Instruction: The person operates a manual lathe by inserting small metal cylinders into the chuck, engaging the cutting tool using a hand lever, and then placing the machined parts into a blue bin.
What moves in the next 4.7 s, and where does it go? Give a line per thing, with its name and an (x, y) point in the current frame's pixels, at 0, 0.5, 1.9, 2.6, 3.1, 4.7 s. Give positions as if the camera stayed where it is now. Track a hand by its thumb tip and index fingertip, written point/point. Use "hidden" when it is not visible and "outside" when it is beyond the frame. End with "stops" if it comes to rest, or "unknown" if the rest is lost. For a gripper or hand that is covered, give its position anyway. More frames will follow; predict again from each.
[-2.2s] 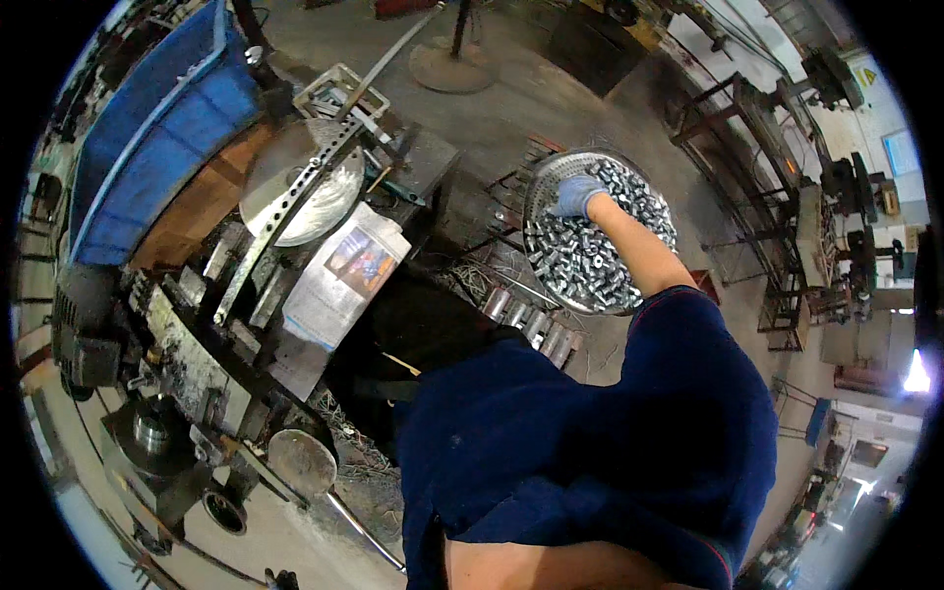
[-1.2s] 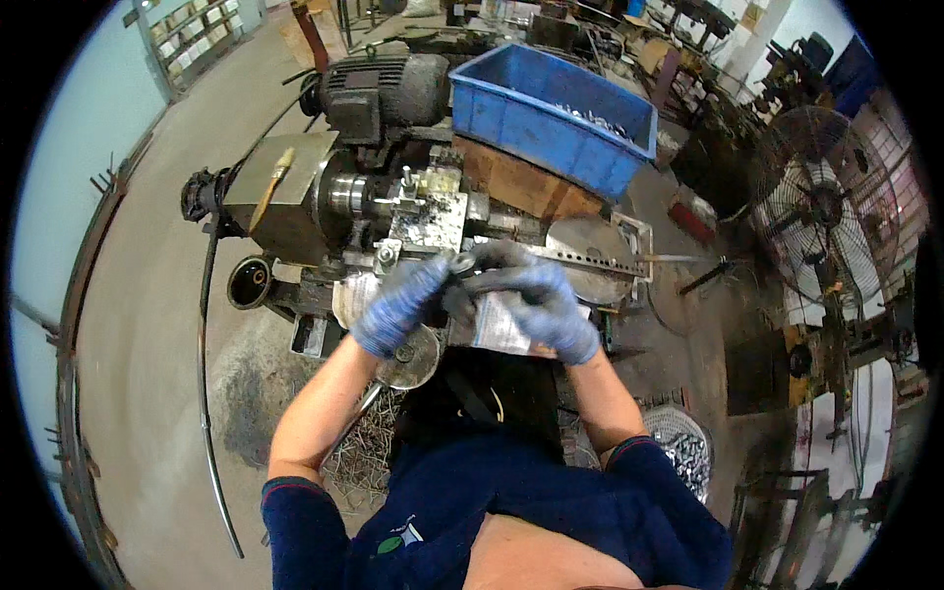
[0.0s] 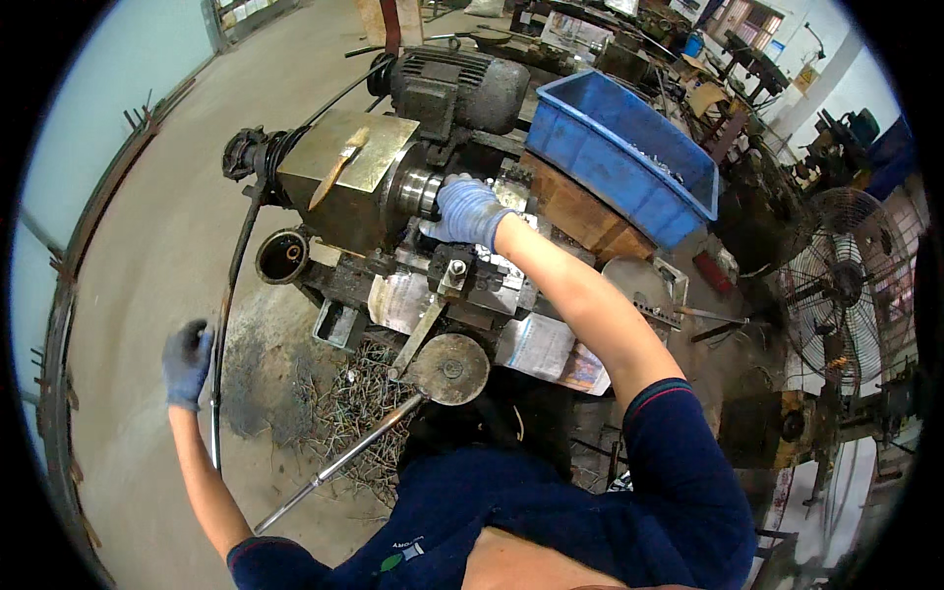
small metal cylinder: (452, 225) (441, 188) (449, 205) stops
long curved chuck lever: (218, 369) (219, 347) (198, 333) stops
steel cross-slide lever with disc: (342, 460) (342, 460) (342, 460) (360, 431) (356, 434) (390, 441)
steel carriage feed lever: (715, 316) (715, 316) (712, 319) (688, 431) (695, 406) (718, 317)
metal lathe carriage with tool posts: (494, 268) (494, 268) (494, 268) (494, 244) (478, 246) (496, 245)
left hand: (213, 332)/(206, 326) (213, 357)/(203, 349) (351, 406)/(349, 396) (375, 435)/(365, 427) (364, 436)/(358, 427) (245, 286)/(242, 278)
right hand: (424, 229)/(449, 206) (413, 201)/(440, 196) (701, 329)/(717, 314) (675, 396)/(685, 406) (682, 378)/(694, 380) (488, 234)/(506, 210)

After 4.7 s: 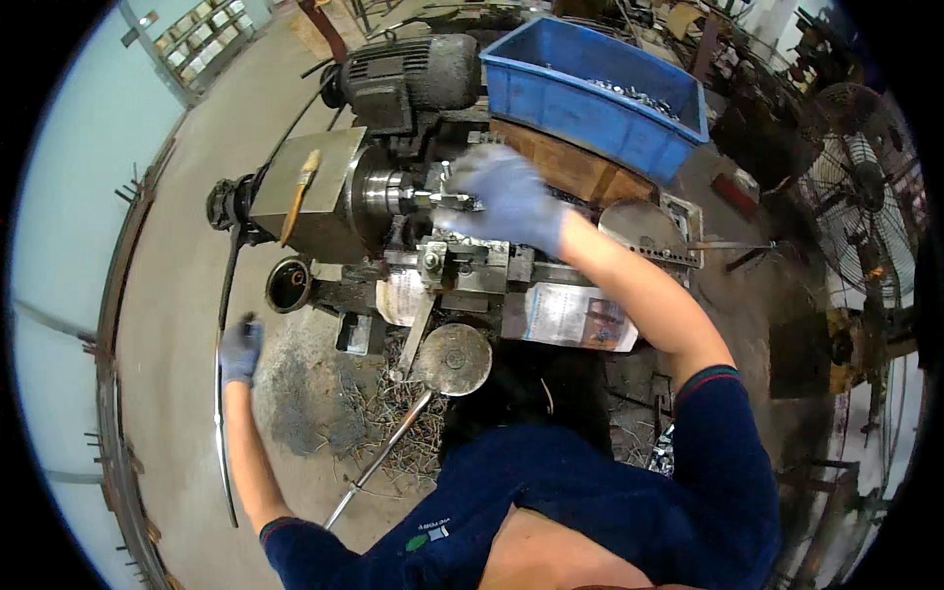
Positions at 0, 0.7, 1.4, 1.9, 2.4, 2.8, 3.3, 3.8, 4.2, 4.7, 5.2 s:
small metal cylinder: hidden hidden hidden hidden (717, 391) (557, 260) (497, 267) (421, 217) (419, 196) (417, 175) (410, 179)
long curved chuck lever: (220, 376) (241, 361) (231, 322) (233, 311) (235, 319) (243, 409) (243, 409) (243, 409) (245, 403) (245, 399) (203, 375)
left hand: (257, 324)/(253, 317) (259, 378)/(257, 378) (247, 356)/(248, 362) (251, 353)/(254, 365) (254, 363)/(233, 358) (495, 272)/(505, 273) (486, 264)/(493, 270) (345, 290)/(344, 279) (248, 409)/(242, 407) (258, 398)/(247, 395) (212, 373)/(206, 370)
right hand: (452, 218)/(467, 188) (434, 179)/(472, 166) (730, 252)/(735, 249) (690, 414)/(703, 421) (722, 383)/(717, 392) (583, 294)/(576, 288) (496, 337)/(490, 303) (418, 263)/(435, 241) (401, 231)/(426, 200) (382, 205)/(408, 190) (381, 209)/(401, 192)

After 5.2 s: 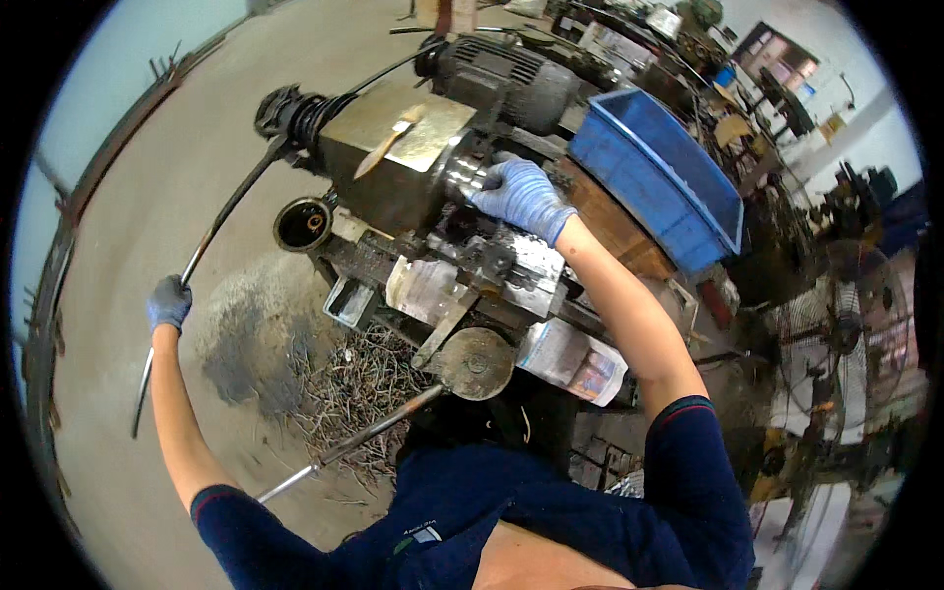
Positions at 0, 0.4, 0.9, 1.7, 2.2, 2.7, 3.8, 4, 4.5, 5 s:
long curved chuck lever: (186, 277) (214, 291) (214, 291) (214, 291) (214, 291) (214, 291) (214, 291) (214, 291) (244, 275) (246, 261)
steel cross-slide lever with disc: (351, 442) (351, 442) (351, 442) (366, 414) (362, 417) (370, 430) stops
steel carriage feed lever: (725, 348) (725, 348) (720, 345) (684, 447) (691, 434) (713, 344) (724, 346) stops
metal lathe carriage with tool posts: (524, 263) (524, 263) (524, 263) (524, 243) (505, 241) (499, 247) (539, 250) stops
left hand: (188, 279)/(183, 273) (344, 309)/(339, 295) (316, 312)/(313, 302) (385, 413)/(372, 405) (378, 417)/(372, 408) (377, 392)/(376, 383) (300, 283)/(298, 272) (202, 244)/(194, 233) (243, 295)/(234, 294) (240, 279)/(237, 277)
right hand: (466, 194)/(485, 189) (650, 282)/(658, 283) (700, 352)/(718, 335) (673, 419)/(680, 429) (674, 407)/(691, 406) (681, 353)/(708, 338) (580, 247)/(593, 233) (478, 226)/(497, 203) (487, 213)/(514, 200) (704, 215)/(715, 202)

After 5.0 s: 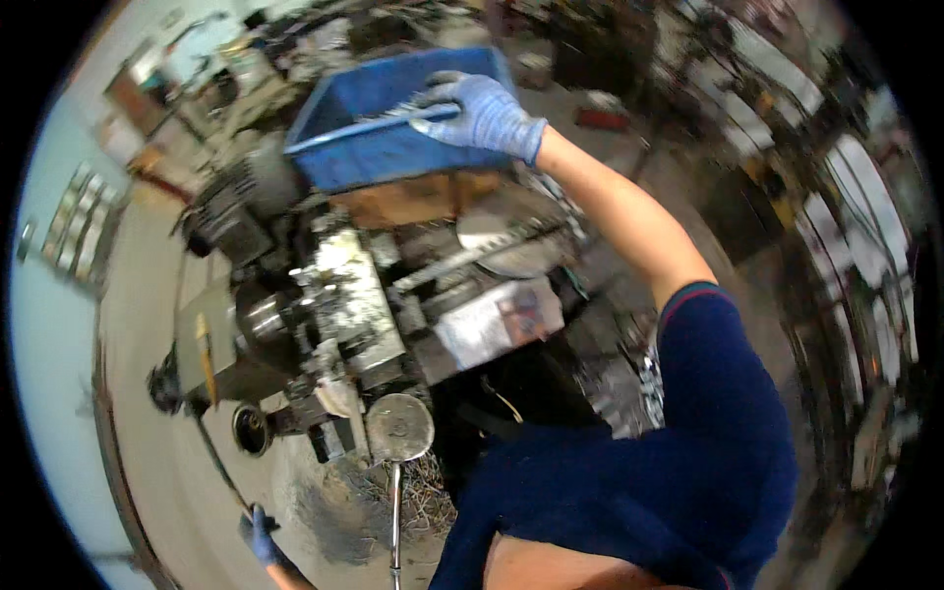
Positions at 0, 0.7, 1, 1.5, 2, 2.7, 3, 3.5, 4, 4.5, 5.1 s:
small metal cylinder: hidden hidden hidden hidden (433, 342) (356, 363) (297, 356) (296, 330) (296, 308) (296, 290) (300, 305)
long curved chuck lever: (240, 501) (220, 464) (218, 466) (221, 470) (262, 537) (262, 537) (262, 537) (273, 546) (271, 544) (246, 546) (241, 538)
left hand: (257, 508)/(256, 507) (249, 505)/(260, 514) (249, 507)/(260, 517) (249, 506)/(252, 514) (349, 385)/(356, 377) (338, 372)/(357, 375) (290, 427)/(301, 428) (282, 549)/(283, 553) (287, 540)/(282, 545) (264, 550)/(259, 552) (310, 457)/(307, 455)
right hand: (419, 130)/(426, 100) (676, 343)/(694, 344) (673, 360)/(690, 353) (687, 331)/(687, 342) (475, 357)/(455, 349) (382, 434)/(355, 400) (319, 410)/(307, 376) (300, 349)/(309, 306) (296, 344)/(301, 311) (286, 332)/(284, 299) (386, 253)/(398, 234)

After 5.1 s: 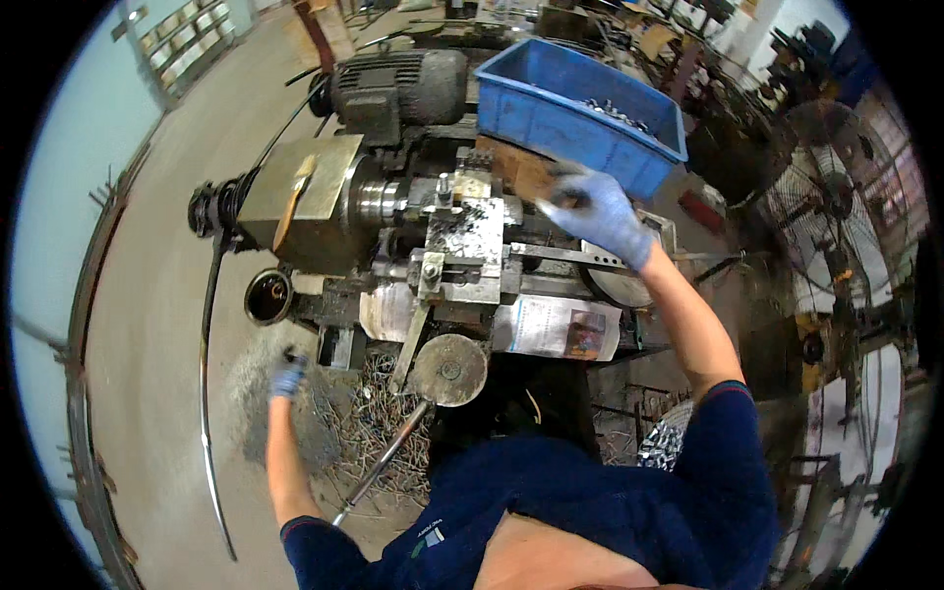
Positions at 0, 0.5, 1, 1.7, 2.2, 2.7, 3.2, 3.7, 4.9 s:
long curved chuck lever: (204, 395) (204, 395) (204, 395) (204, 395) (204, 395) (204, 395) (204, 395) (204, 395) (229, 312)
steel carriage feed lever: (708, 257) (707, 253) (711, 290) (709, 370) (702, 258) (714, 263) stops
left hand: (302, 355)/(297, 351) (312, 364)/(304, 355) (384, 441)/(371, 424) (396, 447)/(385, 440) (402, 451)/(390, 446) (324, 353)/(308, 339) (326, 355)/(316, 353) (179, 383)/(176, 387) (225, 372)/(229, 369)
right hand: (542, 210)/(556, 201) (687, 260)/(699, 241) (694, 288)/(706, 285) (679, 343)/(692, 347) (680, 258)/(698, 244) (649, 342)/(665, 335) (659, 286)/(666, 284) (393, 246)/(400, 214) (710, 262)/(715, 259)

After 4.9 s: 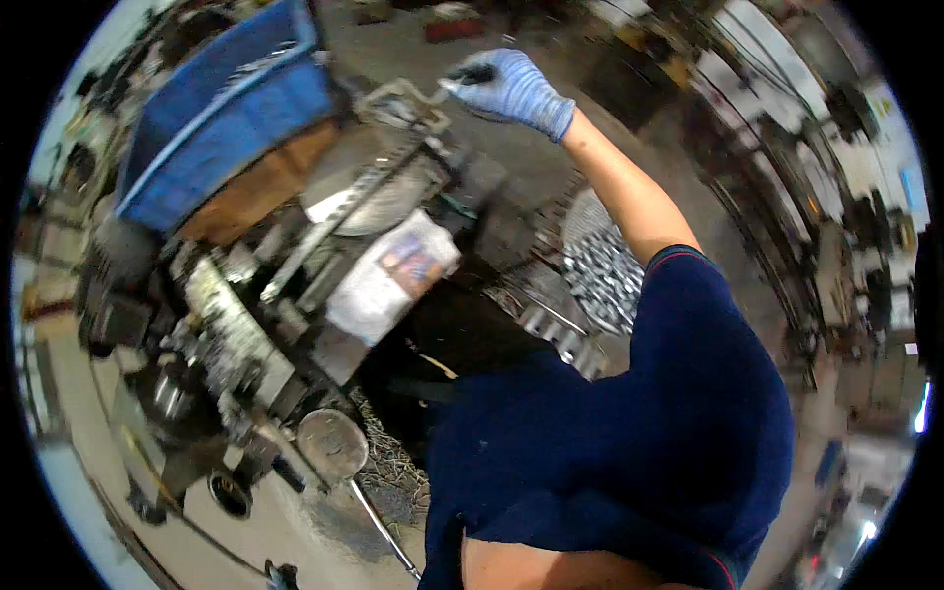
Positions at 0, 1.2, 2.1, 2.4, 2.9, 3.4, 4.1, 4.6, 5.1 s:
small metal cylinder: hidden hidden (342, 305) (306, 342) (282, 370) (239, 348) (195, 322) (203, 343) (203, 343)
long curved chuck lever: (221, 546) hidden outside outside outside outside outside outside outside
right hand: (443, 92)/(454, 79) (591, 234)/(606, 226) (373, 337)/(352, 331) (330, 424)/(298, 422) (310, 475)/(290, 445) (210, 402)/(198, 360) (176, 405)/(184, 362) (173, 344)/(177, 312) (437, 105)/(432, 73)

